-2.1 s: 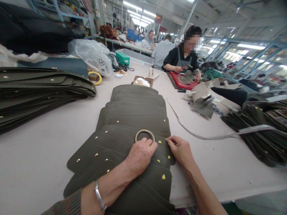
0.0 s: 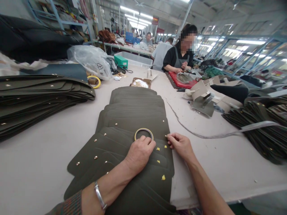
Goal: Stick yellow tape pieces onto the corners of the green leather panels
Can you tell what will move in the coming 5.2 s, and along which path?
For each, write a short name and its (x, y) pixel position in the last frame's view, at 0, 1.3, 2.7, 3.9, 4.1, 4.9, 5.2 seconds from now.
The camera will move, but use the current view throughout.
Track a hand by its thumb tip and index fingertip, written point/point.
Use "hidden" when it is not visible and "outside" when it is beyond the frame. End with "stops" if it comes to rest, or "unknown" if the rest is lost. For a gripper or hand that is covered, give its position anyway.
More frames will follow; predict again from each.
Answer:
small yellow tape piece: (166, 136) (164, 138) hidden (165, 149) (165, 149) hidden hidden
small yellow tape piece: hidden hidden (164, 138) (164, 133) (163, 131) hidden hidden
left hand: (152, 146)/(152, 148) (151, 145)/(151, 147) (156, 146)/(156, 149) (152, 145)/(151, 146) (151, 144)/(151, 146) (155, 145)/(159, 133) (156, 146)/(159, 139)
right hand: (168, 135)/(167, 139) (166, 140)/(165, 142) (164, 137)/(164, 139) (165, 132)/(164, 135) (165, 131)/(164, 134) (161, 146)/(156, 142) (160, 146)/(157, 148)

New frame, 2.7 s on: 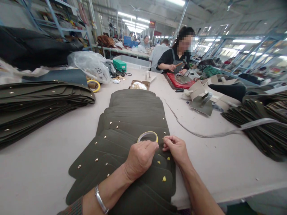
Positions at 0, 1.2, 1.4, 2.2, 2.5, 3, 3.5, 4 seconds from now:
thin yellow tape roll: (148, 140) (143, 136) (143, 135) (146, 139) (148, 139) (149, 131) (151, 125) (150, 128)
fanned stack of green leather panels: (129, 159) (128, 157) (128, 156) (129, 156) (129, 156) (129, 156) (129, 156) (129, 151)
small yellow tape piece: (163, 139) (162, 133) (161, 131) hidden hidden hidden (162, 135) (162, 135)
left hand: (156, 147)/(156, 149) (152, 145)/(151, 146) (151, 145)/(151, 146) (155, 146)/(159, 134) (155, 147)/(158, 139) (158, 137)/(157, 142) (160, 130)/(161, 134) (158, 138)/(158, 139)
right hand: (163, 137)/(164, 140) (164, 133)/(164, 136) (165, 131)/(163, 134) (160, 146)/(156, 143) (160, 146)/(157, 148) (162, 136)/(162, 140) (162, 130)/(162, 132) (167, 132)/(168, 136)

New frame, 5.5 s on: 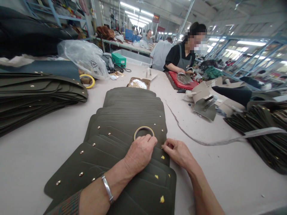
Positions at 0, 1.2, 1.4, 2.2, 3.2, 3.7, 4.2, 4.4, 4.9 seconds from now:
small yellow tape piece: hidden hidden hidden (164, 136) (162, 136) (159, 149) (161, 151) hidden hidden
left hand: (153, 144)/(154, 147) (158, 144)/(160, 133) (159, 146)/(160, 138) (153, 145)/(154, 146) (150, 143)/(152, 146) (149, 141)/(150, 142) (148, 139)/(149, 140) (146, 142)/(148, 143) (152, 144)/(157, 142)
right hand: (164, 146)/(165, 150) (164, 145)/(160, 141) (162, 145)/(158, 145) (165, 136)/(165, 138) (163, 136)/(162, 139) (162, 149)/(161, 153) (160, 140)/(161, 138) (160, 138)/(161, 137) (165, 138)/(162, 137)

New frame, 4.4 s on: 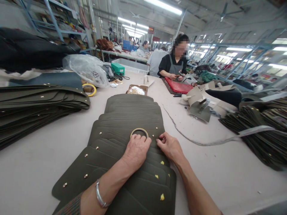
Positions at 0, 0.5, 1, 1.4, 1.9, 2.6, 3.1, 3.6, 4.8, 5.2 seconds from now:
thin yellow tape roll: (139, 136) (143, 139) (144, 139) (142, 139) (143, 138) (144, 141) (144, 141) (145, 140) (146, 138) (146, 136)
fanned stack of green leather panels: (123, 163) (123, 162) (123, 162) (123, 162) (124, 163) (125, 163) (124, 162) (124, 163) (134, 132) (134, 132)
small yellow tape piece: hidden hidden hidden hidden (164, 145) (160, 151) (161, 151) hidden hidden hidden
left hand: (145, 144)/(148, 145) (151, 145)/(155, 143) (153, 146)/(156, 138) (151, 145)/(151, 146) (152, 147)/(152, 150) (152, 151)/(153, 152) stops
right hand: (159, 140)/(160, 139) (163, 139)/(161, 139) (157, 146)/(154, 146) (158, 146)/(156, 148) (163, 144)/(165, 146) (162, 151)/(162, 156) (164, 153)/(163, 156) (162, 148)/(162, 153) (158, 148)/(156, 147) (158, 145)/(157, 145)

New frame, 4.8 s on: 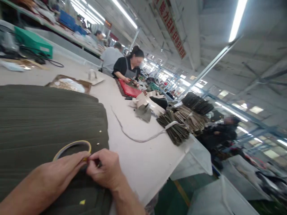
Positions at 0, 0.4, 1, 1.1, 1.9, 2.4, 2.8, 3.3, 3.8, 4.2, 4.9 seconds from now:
thin yellow tape roll: (73, 154) (71, 152) (68, 153) (69, 153) (65, 156) (64, 152) (68, 156) (71, 154) (77, 151) (71, 154) (70, 155)
fanned stack of green leather panels: (47, 149) (47, 149) outside outside outside outside outside outside outside (5, 213) outside
small yellow tape piece: hidden hidden (88, 148) (88, 148) (86, 148) (85, 160) (81, 168) stops
right hand: (92, 162)/(89, 161) (92, 158)/(91, 159) (98, 146)/(98, 149) (97, 146)/(98, 150) (96, 145)/(96, 148) (97, 158)/(96, 163) (98, 152)/(97, 153) (91, 159)/(85, 164) (98, 150)/(99, 153) (103, 149)/(105, 154) (103, 148)/(106, 146)

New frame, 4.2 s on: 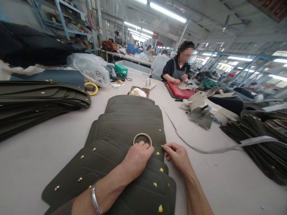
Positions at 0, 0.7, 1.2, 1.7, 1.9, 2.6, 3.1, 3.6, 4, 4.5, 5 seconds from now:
fanned stack of green leather panels: (120, 164) (120, 165) (120, 164) (118, 164) (118, 164) (119, 151) (119, 151) (119, 151) (119, 163) stops
left hand: (149, 154)/(150, 155) (149, 153)/(150, 156) (147, 149)/(149, 152) (147, 150)/(149, 152) (148, 150)/(149, 152) (152, 149)/(158, 144) (151, 151)/(156, 144) (150, 147)/(151, 153) (150, 149)/(151, 152) (149, 151)/(150, 153) (147, 150)/(149, 152)
right hand: (164, 145)/(164, 150) (162, 145)/(163, 143) (161, 144)/(160, 147) (163, 146)/(162, 147) (162, 146)/(160, 147) (162, 150)/(162, 155) (157, 150)/(153, 152) (155, 147)/(154, 152) (164, 141)/(164, 143) (159, 140)/(159, 142) (160, 142)/(159, 144)

